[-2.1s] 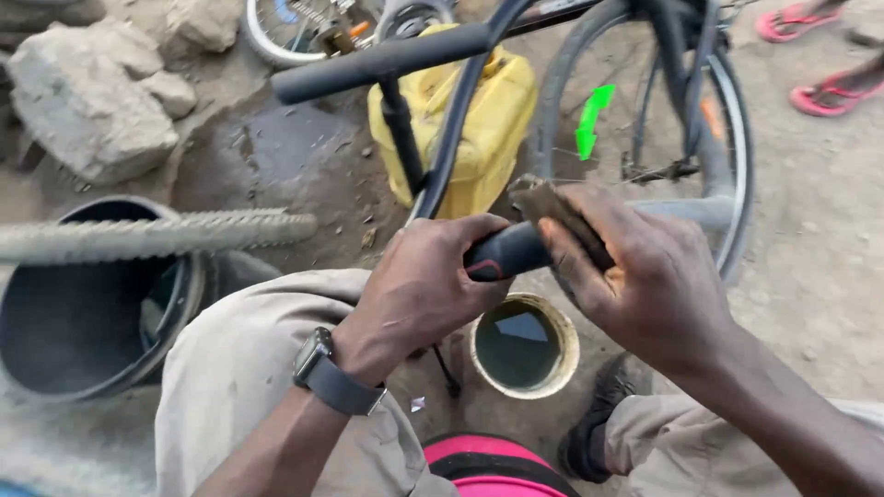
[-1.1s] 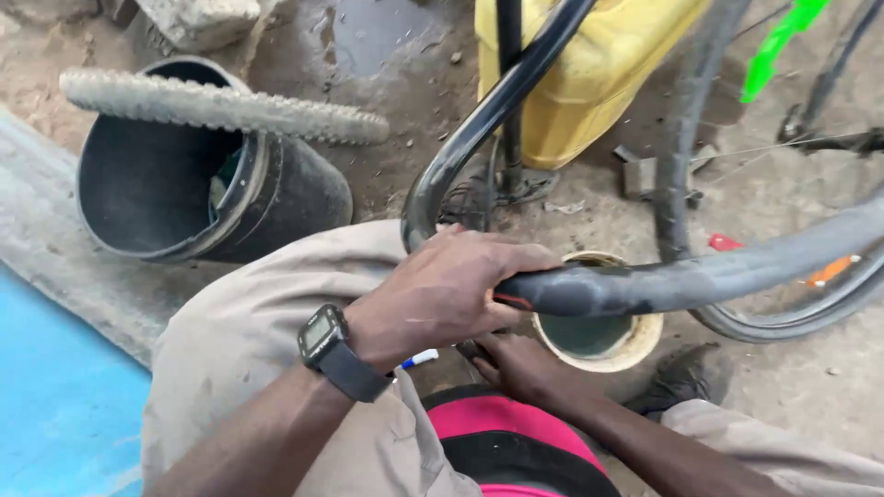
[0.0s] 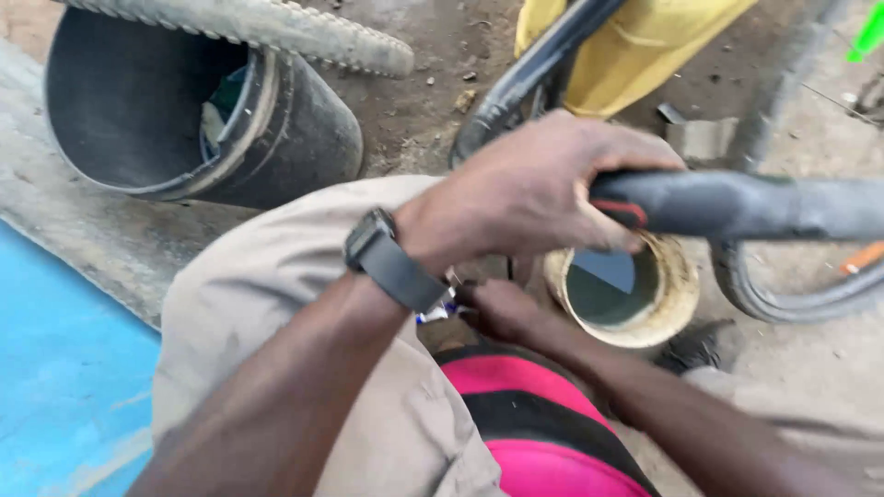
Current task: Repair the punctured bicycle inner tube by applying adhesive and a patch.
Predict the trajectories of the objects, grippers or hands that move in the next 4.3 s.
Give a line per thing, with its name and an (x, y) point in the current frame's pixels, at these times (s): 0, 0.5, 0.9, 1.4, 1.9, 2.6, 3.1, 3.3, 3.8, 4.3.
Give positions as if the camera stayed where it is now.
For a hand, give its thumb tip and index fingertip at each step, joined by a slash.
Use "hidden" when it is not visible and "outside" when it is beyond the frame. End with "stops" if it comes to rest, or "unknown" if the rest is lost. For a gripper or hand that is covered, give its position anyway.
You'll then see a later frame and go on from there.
black bicycle inner tube: (698, 204) (755, 259) outside outside outside outside outside outside outside outside
blue and white glue tube: (445, 304) (667, 358) outside outside outside outside outside outside outside hidden
left hand: (630, 244)/(678, 190) (669, 292)/(690, 263) outside outside outside outside outside outside outside outside
right hand: (460, 315)/(458, 308) (667, 397)/(669, 374) outside outside outside outside outside outside outside unknown

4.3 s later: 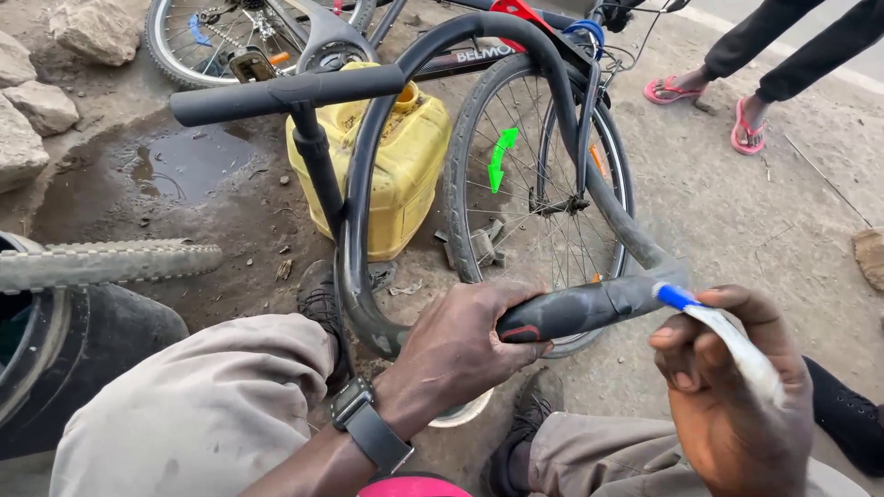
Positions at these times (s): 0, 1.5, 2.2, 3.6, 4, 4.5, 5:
black bicycle inner tube: (569, 311) (544, 328) (539, 329) (536, 328) (548, 315) (550, 311) (540, 310)
blue and white glue tube: (711, 322) (616, 327) (609, 331) (610, 339) (599, 351) (645, 333) (654, 346)
left hand: (537, 344)/(551, 317) (517, 354)/(528, 337) (511, 358)/(514, 346) (512, 350)/(517, 345) (518, 348)/(535, 330) (523, 350)/(547, 298) (521, 349)/(533, 314)
right hand: (712, 346)/(705, 299) (600, 323)/(603, 319) (596, 326)/(601, 326) (597, 337)/(605, 334) (584, 347)/(593, 342) (621, 332)/(641, 320) (642, 339)/(648, 357)

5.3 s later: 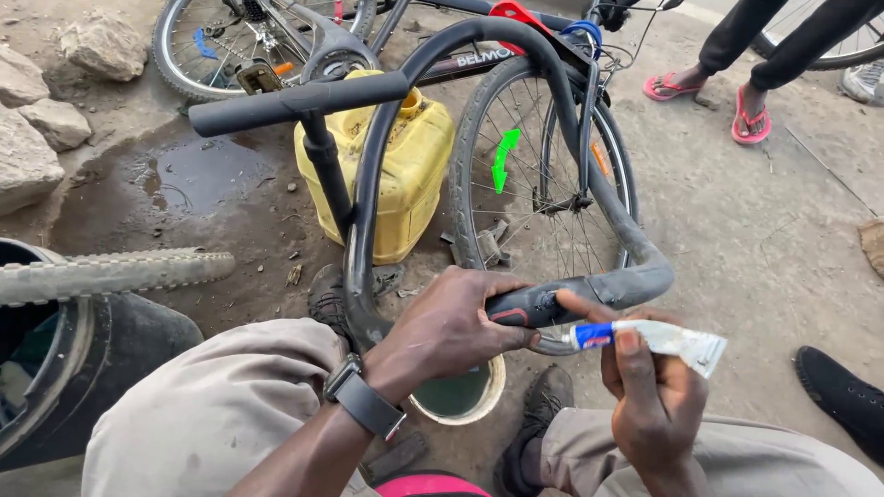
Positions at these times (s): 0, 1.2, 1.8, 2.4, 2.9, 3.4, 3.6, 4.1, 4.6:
blue and white glue tube: (646, 335) (612, 363) (619, 338) (595, 354) (622, 327) (641, 351) (588, 375) (589, 370) (584, 368)
left hand: (528, 341)/(547, 301) (523, 343)/(542, 313) (519, 344)/(548, 301) (512, 343)/(534, 323) (514, 347)/(546, 304) (512, 345)/(541, 322) (518, 344)/(542, 330) (511, 343)/(537, 323) (508, 347)/(537, 329)
right hand: (621, 334)/(572, 300) (594, 364)/(590, 363) (599, 337)/(610, 328) (578, 351)/(592, 347) (603, 321)/(615, 324) (616, 342)/(594, 312) (568, 375)/(566, 365) (569, 375)/(572, 352) (560, 366)/(563, 358)

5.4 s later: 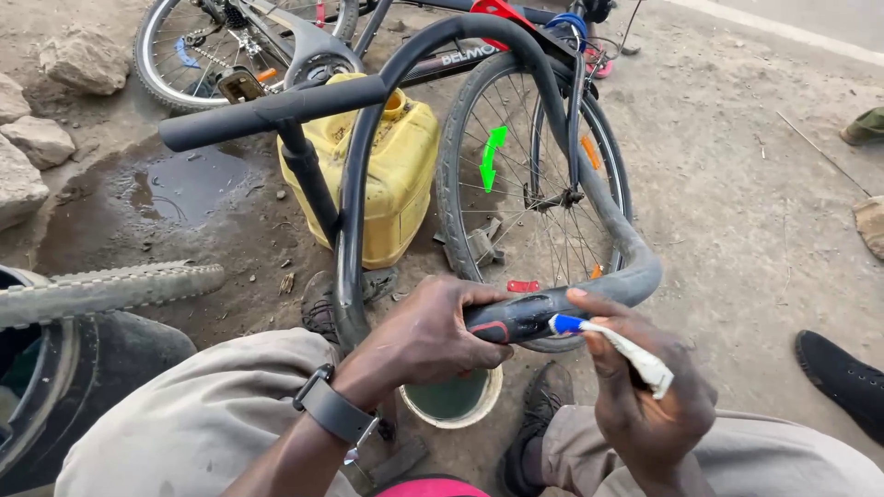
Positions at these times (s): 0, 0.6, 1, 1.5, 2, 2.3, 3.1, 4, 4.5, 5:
blue and white glue tube: (613, 341) (592, 363) (613, 328) (633, 321) (591, 363) (594, 357) (599, 348) (613, 338) (589, 364) (682, 305)
left hand: (499, 352)/(532, 319) (491, 352)/(511, 342) (492, 360)/(521, 339) (498, 361)/(534, 328) (494, 353)/(522, 338) (490, 350)/(520, 334) (494, 352)/(531, 323) (498, 353)/(528, 330) (497, 358)/(489, 352) (499, 360)/(509, 350)
right hand: (592, 340)/(600, 328) (570, 352)/(581, 345) (594, 325)/(606, 322) (611, 316)/(622, 312) (568, 364)/(575, 350) (572, 353)/(576, 343) (573, 348)/(572, 335) (596, 337)/(600, 322) (565, 371)/(568, 361) (675, 305)/(656, 325)

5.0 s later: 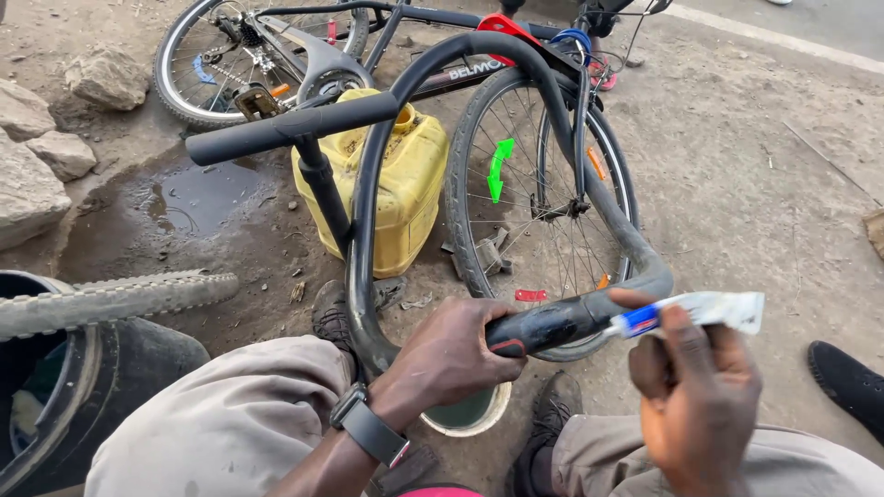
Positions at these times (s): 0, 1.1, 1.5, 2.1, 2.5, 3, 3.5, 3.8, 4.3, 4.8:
black bicycle inner tube: (550, 324) (555, 295) (555, 293) (542, 290) (533, 269) (520, 254) (518, 243) (503, 262) (483, 268) (477, 280)
blue and white glue tube: (684, 309) (500, 377) (495, 380) (495, 378) (495, 364) (493, 346) (485, 319) (495, 333) (488, 325) (499, 327)
left hand: (507, 363)/(516, 353) (530, 347)/(516, 333) (531, 348)/(524, 332) (526, 345)/(509, 329) (514, 329)/(499, 315) (506, 319)/(492, 299) (499, 311)/(483, 295) (497, 326)/(482, 304) (476, 337)/(465, 317) (475, 347)/(464, 327)
right hand: (677, 309)/(658, 329) (601, 351)/(607, 299) (549, 369)/(562, 311) (616, 352)/(582, 326) (593, 367)/(562, 327) (563, 388)/(538, 347) unknown

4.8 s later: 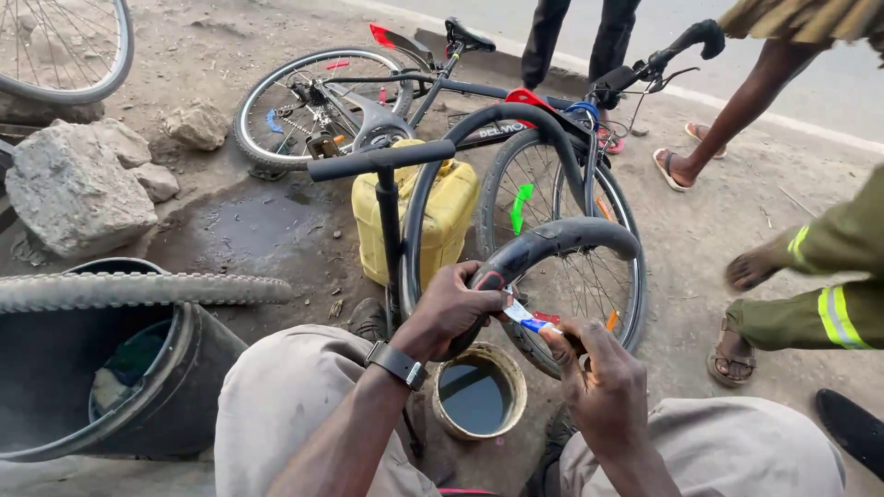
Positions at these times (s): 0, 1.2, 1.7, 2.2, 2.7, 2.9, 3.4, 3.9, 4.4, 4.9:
black bicycle inner tube: (514, 257) (526, 252) (505, 244) (480, 264) (453, 256) (437, 289) (434, 297) (439, 299) (453, 293) (440, 289)
blue and white glue tube: (524, 316) (544, 333) (479, 425) (430, 451) (379, 479) stops
left hand: (511, 304)/(503, 292) (514, 293)/(514, 279) (485, 279)/(487, 268) (441, 295)/(453, 280) (315, 415)/(315, 391) outside outside outside (332, 492)/(341, 467) (339, 479)/(341, 475)
right hand: (548, 338)/(557, 333) (569, 317)/(563, 368) (496, 400)/(501, 433) (515, 285)/(519, 230) (481, 264)/(473, 227) (467, 290)/(457, 255) (460, 296)/(452, 263) (464, 300)/(455, 265) (478, 294)/(467, 259) (461, 286)/(453, 250)

